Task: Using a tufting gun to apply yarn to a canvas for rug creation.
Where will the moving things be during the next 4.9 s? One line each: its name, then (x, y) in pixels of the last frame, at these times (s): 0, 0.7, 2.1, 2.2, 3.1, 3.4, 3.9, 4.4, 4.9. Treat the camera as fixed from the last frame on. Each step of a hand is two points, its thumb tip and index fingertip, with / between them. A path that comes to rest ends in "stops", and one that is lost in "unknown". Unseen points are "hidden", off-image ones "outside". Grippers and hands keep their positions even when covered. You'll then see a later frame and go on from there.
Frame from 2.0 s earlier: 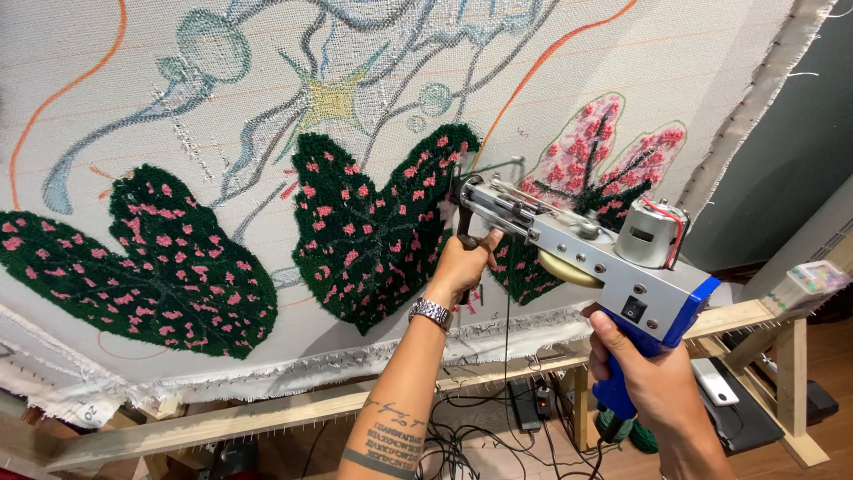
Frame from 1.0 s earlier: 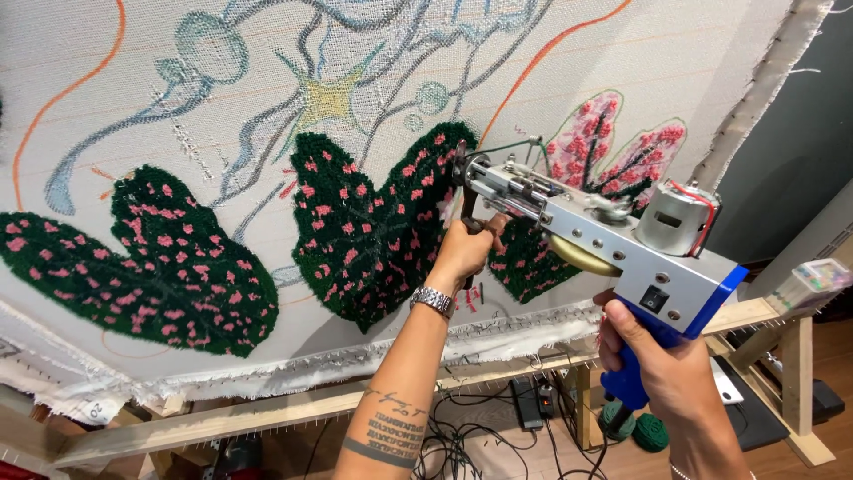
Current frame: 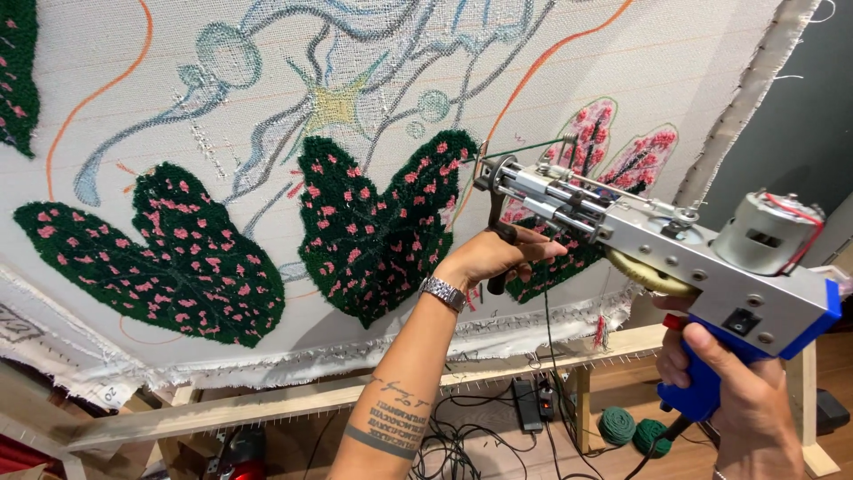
silver and blue tufting gun: (686, 267) (651, 268) (617, 254) (619, 254) (636, 245) (650, 245) (693, 257) (702, 260) (675, 265)
left hand: (555, 251)/(559, 252) (529, 272)/(538, 272) (513, 241)/(518, 240) (515, 237)/(518, 238) (519, 222)/(525, 220) (526, 225)/(532, 218) (559, 234)/(575, 233) (555, 256)/(565, 260) (529, 280)/(538, 285)
right hand: (690, 331)/(679, 316) (656, 327)/(641, 313) (600, 295)/(595, 301) (602, 294)/(596, 298) (620, 285)/(610, 284) (637, 291)/(632, 286) (700, 315)/(695, 291) (706, 319)/(688, 291) (678, 320)/(660, 316)

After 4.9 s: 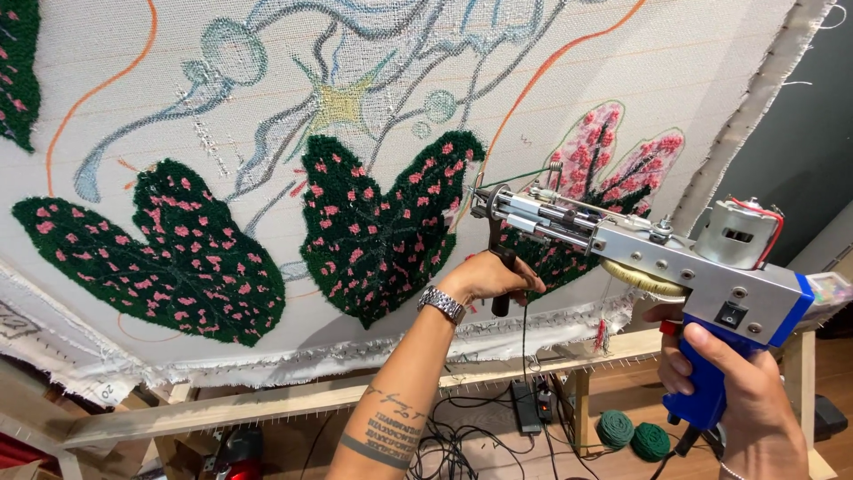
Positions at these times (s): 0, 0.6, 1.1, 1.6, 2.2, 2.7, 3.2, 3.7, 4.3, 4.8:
silver and blue tufting gun: (681, 271) (665, 282) (663, 280) (666, 284) (662, 294) (626, 297) (615, 291) (623, 297) (614, 292) (584, 291)
left hand: (532, 283)/(540, 288) (531, 275)/(541, 270) (529, 272)/(541, 272) (528, 278)/(541, 281) (524, 297)/(533, 302) (513, 305)/(519, 305) (510, 303)/(516, 304) (514, 305)/(520, 305) (509, 302)/(512, 302) (498, 270)/(504, 280)
right hand: (684, 327)/(665, 322) (660, 343)/(654, 335) (661, 340)/(644, 329) (666, 347)/(658, 344) (663, 357)/(662, 354) (625, 356)/(626, 352) (619, 352)/(606, 342) (627, 358)/(628, 356) (619, 351)/(609, 343) (583, 349)/(571, 332)

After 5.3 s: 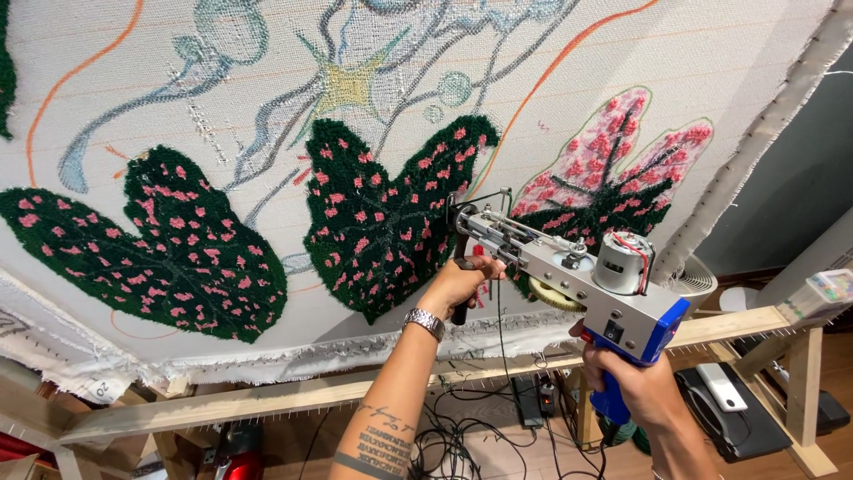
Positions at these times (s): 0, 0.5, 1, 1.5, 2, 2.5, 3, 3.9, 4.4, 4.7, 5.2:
silver and blue tufting gun: (593, 293) (603, 298) (613, 296) (652, 300) (659, 301) (685, 291) (651, 298) (614, 295) (600, 301) (604, 298) (618, 292)
left hand: (498, 263)/(501, 270) (508, 263)/(505, 261) (511, 257)/(509, 250) (536, 278)/(518, 288) (546, 274)/(528, 284) (556, 279)/(562, 282) (531, 303)/(539, 302) (522, 271)/(524, 279) (515, 267)/(514, 277) (509, 265)/(511, 260) (513, 258)/(512, 264)
right hand: (591, 356)/(587, 352) (602, 357)/(595, 344) (609, 358)/(596, 337) (658, 368)/(658, 360) (673, 368)/(667, 357) (696, 366)/(678, 345) (664, 364)/(652, 353) (619, 362)/(606, 346) (606, 360)/(593, 342) (610, 358)/(593, 334) (618, 353)/(604, 329)

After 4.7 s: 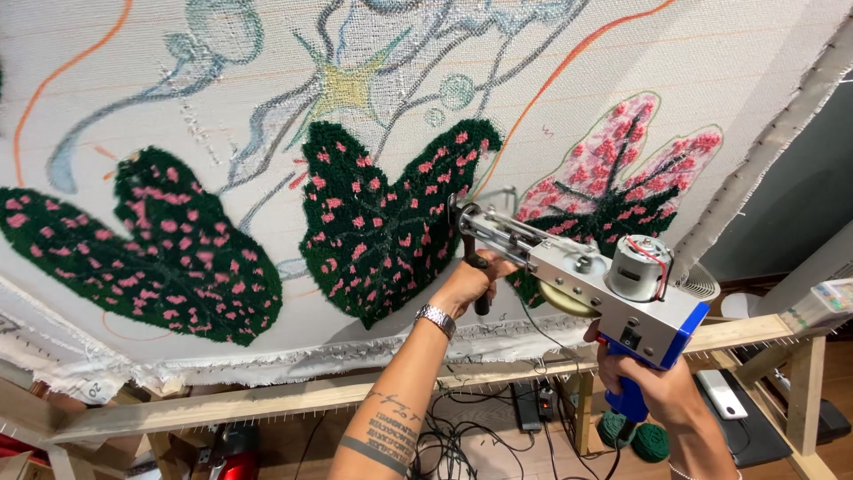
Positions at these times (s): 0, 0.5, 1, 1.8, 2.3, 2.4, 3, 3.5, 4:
silver and blue tufting gun: (605, 301) (619, 296) (640, 302) (698, 309) (684, 308) (678, 305) (665, 324) (676, 318) (664, 311)
left hand: (509, 266)/(511, 262) (513, 259)/(512, 265) (524, 274)/(512, 273) (556, 296)/(560, 297) (539, 304)/(548, 308) (536, 308)/(548, 310) (540, 300)/(551, 295) (532, 304)/(543, 295) (535, 297)/(548, 296)
right hand: (610, 363)/(594, 338) (619, 358)/(605, 334) (649, 368)/(635, 344) (712, 386)/(693, 356) (704, 383)/(687, 354) (697, 383)/(683, 363) (670, 386)/(656, 367) (691, 390)/(681, 384) (680, 382)/(673, 374)

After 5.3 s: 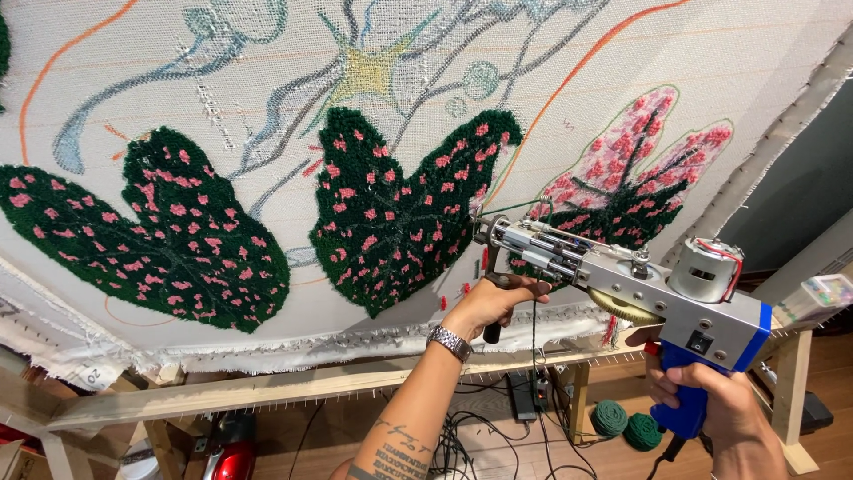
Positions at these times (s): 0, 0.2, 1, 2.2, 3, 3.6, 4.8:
silver and blue tufting gun: (661, 303) (656, 301) (626, 300) (670, 301) (716, 320) (705, 320) (700, 316)
left hand: (537, 288)/(545, 290) (537, 284)/(543, 288) (524, 261)/(529, 265) (551, 267)/(539, 258) (575, 271)/(583, 269) (464, 227)/(475, 231) (462, 199)/(459, 197)
right hand: (679, 372)/(672, 369) (673, 369)/(657, 354) (630, 365)/(609, 338) (685, 376)/(664, 357) (730, 400)/(698, 359) (722, 401)/(702, 378) (716, 399)/(687, 363)

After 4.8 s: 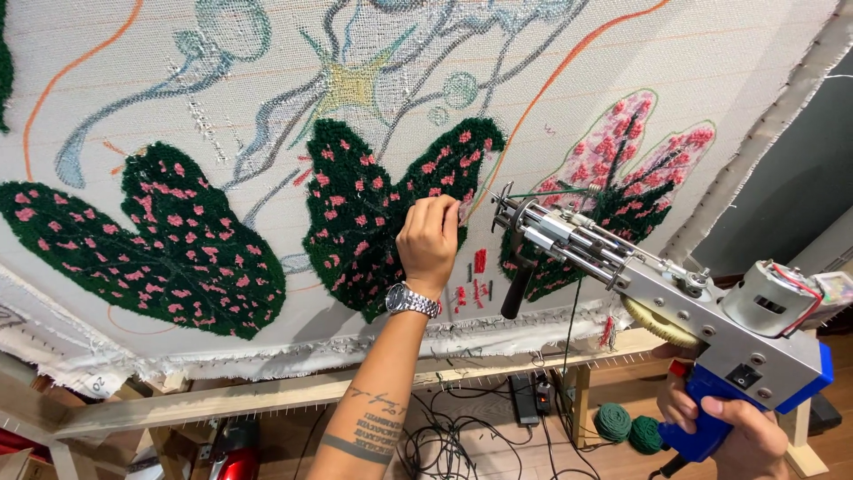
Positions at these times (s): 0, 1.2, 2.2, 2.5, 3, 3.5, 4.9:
silver and blue tufting gun: (694, 316) (688, 291) (695, 295) (690, 294) (696, 295) (706, 299) (657, 311)
left hand: (455, 204)/(452, 202) (534, 289)/(543, 294) (523, 320)/(518, 322) (555, 305)/(559, 291) (558, 295)/(551, 291) (562, 297)/(566, 298) (532, 288)/(527, 294)
right hand: (711, 398)/(683, 363) (694, 346)/(667, 334) (721, 347)/(668, 327) (717, 348)/(666, 329) (722, 349)/(677, 323) (733, 358)/(686, 334) (669, 366)/(659, 359)

